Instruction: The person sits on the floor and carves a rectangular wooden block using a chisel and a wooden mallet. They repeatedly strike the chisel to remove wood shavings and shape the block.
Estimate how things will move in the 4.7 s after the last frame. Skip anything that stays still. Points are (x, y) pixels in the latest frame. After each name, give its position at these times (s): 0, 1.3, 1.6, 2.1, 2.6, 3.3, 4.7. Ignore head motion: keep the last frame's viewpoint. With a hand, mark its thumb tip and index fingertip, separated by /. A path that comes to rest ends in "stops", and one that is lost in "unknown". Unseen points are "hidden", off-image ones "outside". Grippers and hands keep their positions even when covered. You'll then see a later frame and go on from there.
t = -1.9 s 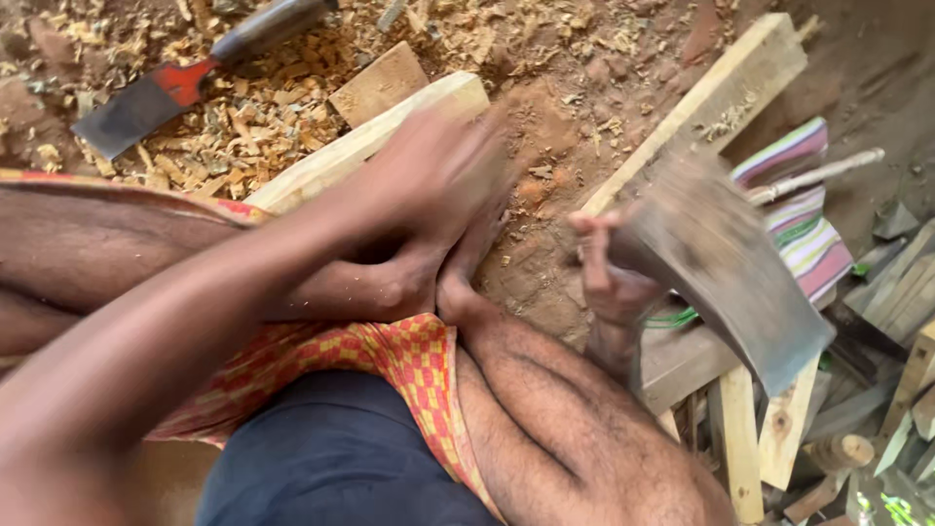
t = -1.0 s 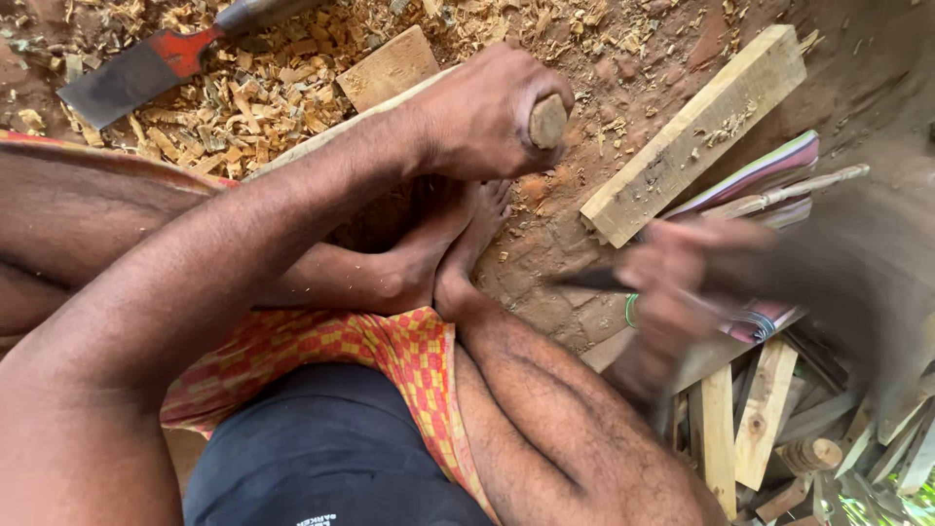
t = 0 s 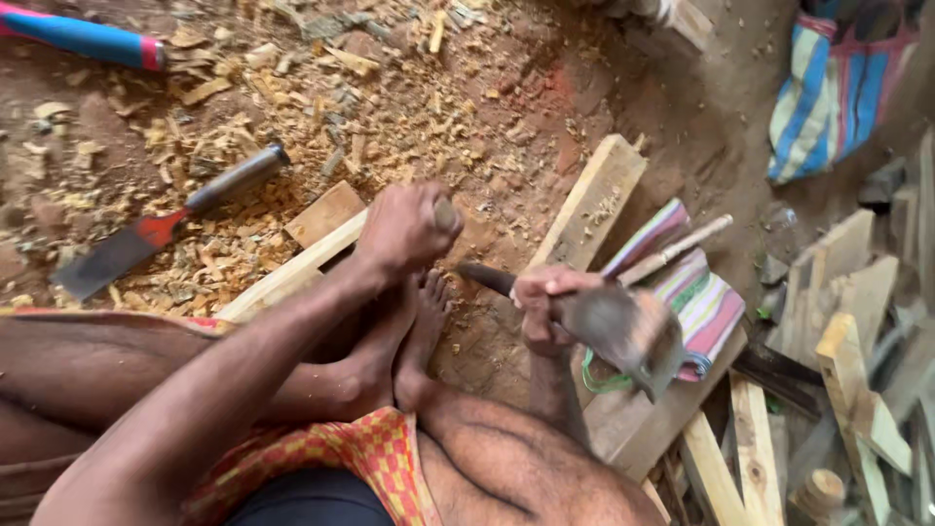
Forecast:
narrow chisel with wooden handle: (441, 216) (292, 224) (269, 240) (418, 218) (438, 239) (432, 255) (428, 244)
iron adze hammer with dark handle: (592, 314) (597, 366) (594, 370) (614, 384) (628, 398) (601, 296) (652, 356)
left hand: (448, 215)/(439, 222) (380, 228)/(366, 243) (338, 242)/(323, 249) (453, 253)/(408, 233) (477, 271)/(428, 255) (444, 279)/(428, 263) (446, 276)/(438, 248)
right hand: (534, 286)/(555, 284) (557, 317)/(579, 324) (558, 326)/(580, 332) (586, 352)/(598, 344) (592, 357)/(608, 349) (529, 306)/(538, 298) (613, 327)/(640, 316)

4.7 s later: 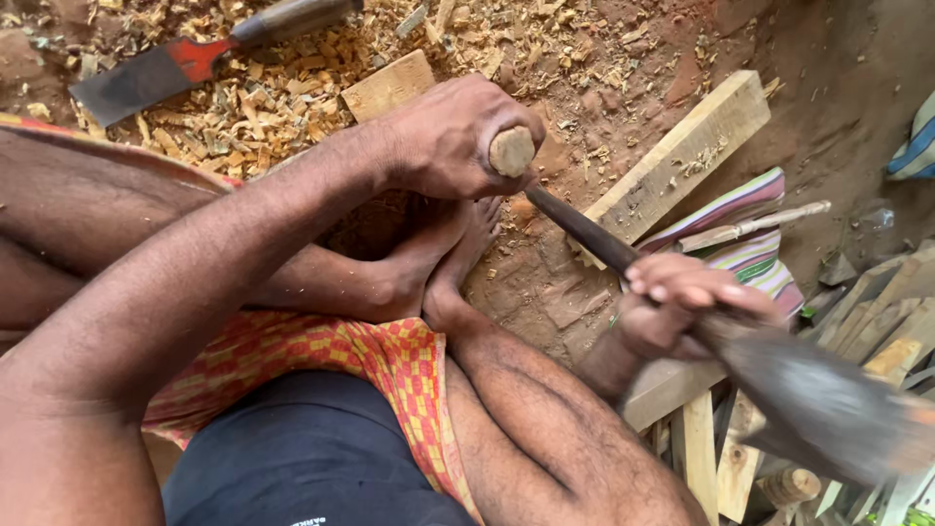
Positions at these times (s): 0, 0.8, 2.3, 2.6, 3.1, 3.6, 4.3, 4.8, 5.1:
narrow chisel with wooden handle: (510, 150) (481, 128) (551, 155) (537, 167) (536, 151) (486, 157) (528, 155) (537, 155) (558, 138)
iron adze hammer with dark handle: (738, 343) (585, 169) (715, 357) (738, 343) (744, 350) (669, 314) (717, 332) (773, 335) (703, 218)
left hand: (521, 194)/(519, 159) (490, 165)/(484, 140) (575, 201)/(550, 155) (545, 207)/(541, 161) (527, 182)/(521, 157) (532, 146)/(502, 144) (536, 192)/(515, 166) (530, 186)/(507, 167) (545, 162)/(540, 150)
right hand: (701, 300)/(737, 296) (528, 189)/(548, 185) (665, 298)/(696, 302) (693, 291)/(736, 292) (711, 286)/(735, 253) (613, 277)/(613, 247) (666, 305)/(695, 284) (682, 275)/(716, 277) (606, 234)/(625, 240)

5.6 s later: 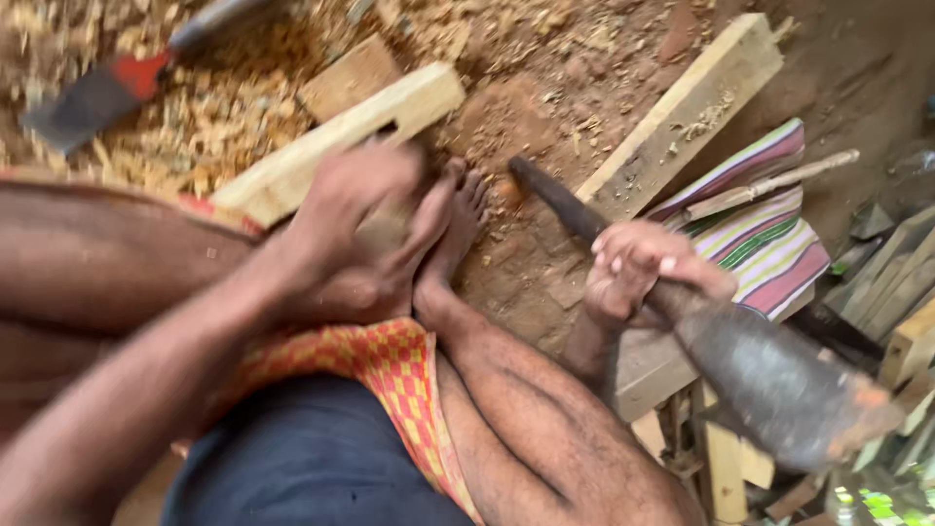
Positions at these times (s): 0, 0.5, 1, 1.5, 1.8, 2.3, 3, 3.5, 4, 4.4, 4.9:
narrow chisel with wooden handle: (383, 219) (535, 68) (520, 119) (507, 135) (404, 215) (370, 225) (486, 59) outside (240, 24) (243, 45) (226, 96)
iron adze hammer with dark handle: (701, 321) (710, 338) (754, 323) (782, 347) (620, 190) (688, 315) (644, 335) (646, 303) (687, 244) (709, 205) (696, 247)
left hand: (509, 120)/(492, 115) (535, 95)/(524, 103) (538, 156)/(507, 129) (494, 162)/(485, 152) (459, 189)/(430, 185) (518, 166)/(481, 165) (502, 91)/(490, 85) (307, 56)/(274, 40) (373, 85)/(342, 75) (361, 65)/(341, 63) (371, 141)/(344, 101)
right hand: (643, 261)/(680, 272) (662, 286)/(691, 297) (710, 266)/(733, 269) (710, 273)/(716, 237) (540, 217)/(556, 211) (623, 242)/(659, 257) (597, 273)/(593, 251) (613, 243)/(637, 256) (666, 194)/(685, 207) (463, 84)/(468, 31) (448, 77)/(456, 34)

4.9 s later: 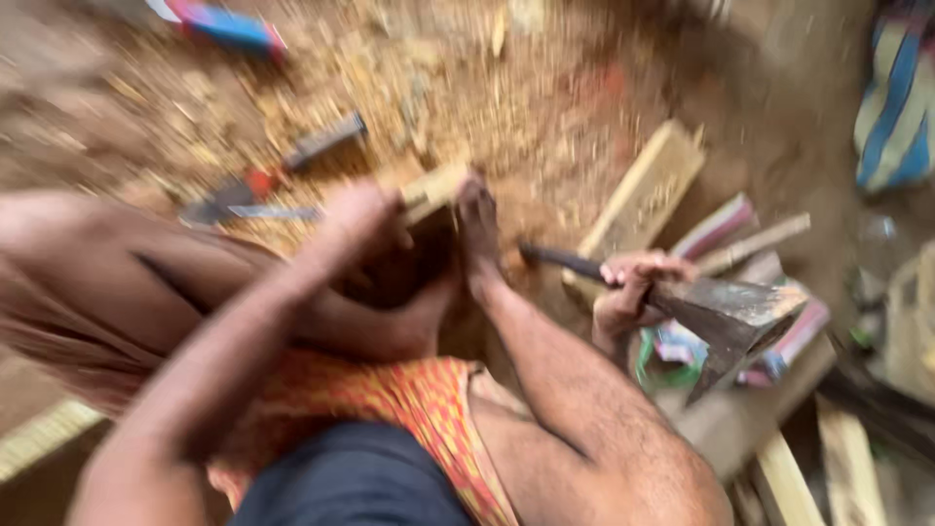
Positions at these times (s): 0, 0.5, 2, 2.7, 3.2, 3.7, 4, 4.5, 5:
narrow chisel with wooden handle: (314, 213) (454, 158) (522, 214) (534, 206) (519, 200) (517, 195) (435, 243) (508, 173) (504, 197)
iron adze hammer with dark handle: (684, 300) (720, 346) (717, 357) (721, 353) (613, 236) (612, 222) (685, 311) (724, 329) (730, 345)
left hand: (410, 239)/(391, 214) (507, 175)/(476, 172) (527, 225)/(524, 217) (543, 233)/(546, 198) (522, 223)/(533, 199) (516, 224)/(518, 194) (495, 225)/(465, 225) (508, 175)/(502, 178) (517, 214)/(506, 202)
right hand: (464, 196)/(467, 171) (460, 217)/(457, 210) (456, 225)/(457, 217) (452, 229)/(454, 221) (457, 232)/(460, 223) (485, 219)/(488, 202) (450, 222)/(453, 211) (457, 232)/(460, 223) (454, 239)/(457, 230)

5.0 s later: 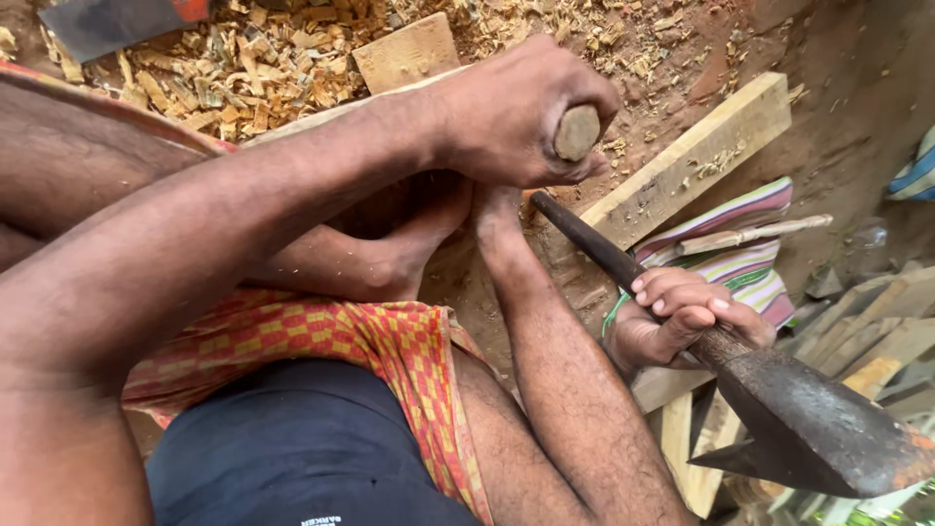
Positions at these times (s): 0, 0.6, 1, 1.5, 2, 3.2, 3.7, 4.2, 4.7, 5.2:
narrow chisel with wooden handle: (576, 131) (569, 142) (538, 130) (546, 134) (568, 92) (593, 127) (593, 119) (570, 111) (564, 112) (483, 148)
iron adze hammer with dark handle: (738, 365) (694, 199) (642, 176) (723, 329) (723, 307) (709, 211) (851, 320) (742, 263) (709, 271) (673, 305)
left hand: (584, 164)/(574, 138) (555, 174)/(561, 150) (551, 170)/(565, 122) (565, 130)/(558, 123) (559, 109)/(556, 93) (591, 166)/(592, 133) (570, 151)/(565, 135) (558, 143)/(564, 122) (609, 168)/(563, 151) (596, 117)/(554, 135)
right hand: (472, 137)/(477, 121) (472, 148)/(478, 133) (535, 165)/(545, 134) (477, 144)/(483, 131) (474, 128)/(482, 115) (462, 135)/(469, 123) (463, 136)/(470, 125) (518, 160)/(527, 140) (545, 128)/(540, 101) (514, 121)/(491, 101)

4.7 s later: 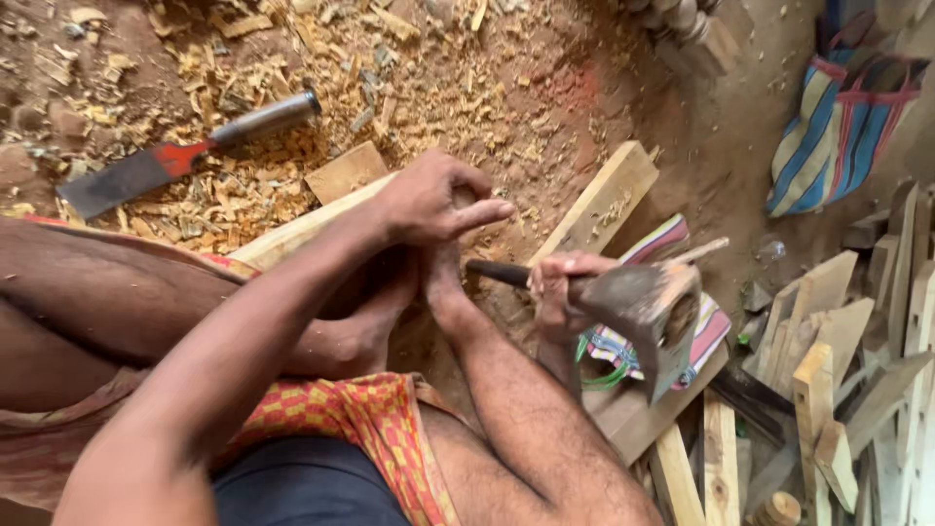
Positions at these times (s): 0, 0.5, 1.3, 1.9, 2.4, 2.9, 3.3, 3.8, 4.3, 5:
narrow chisel with wooden handle: (459, 196) (412, 233) (475, 173) (508, 222) (521, 206) (451, 226) (493, 193) (506, 151) (503, 204) (509, 197)
iron adze hammer with dark handle: (614, 295) (607, 335) (634, 332) (688, 344) (633, 245) (566, 223) (653, 308) (655, 292) (687, 313) (806, 291)
left hand: (498, 226)/(467, 222) (489, 197)/(465, 215) (506, 210)/(465, 189) (512, 248)/(518, 220) (511, 235)/(521, 214) (448, 249)/(451, 235) (482, 205)/(473, 206) (499, 185)/(489, 177) (517, 239)/(512, 196) (514, 226)/(505, 207)
right hand: (460, 213)/(454, 196) (441, 215)/(421, 204) (425, 213)/(417, 204) (425, 225)/(425, 216) (426, 224)/(431, 212) (453, 218)/(453, 205) (433, 221)/(435, 213) (434, 215)/(439, 207) (427, 222)/(436, 214) (425, 226)/(437, 218)

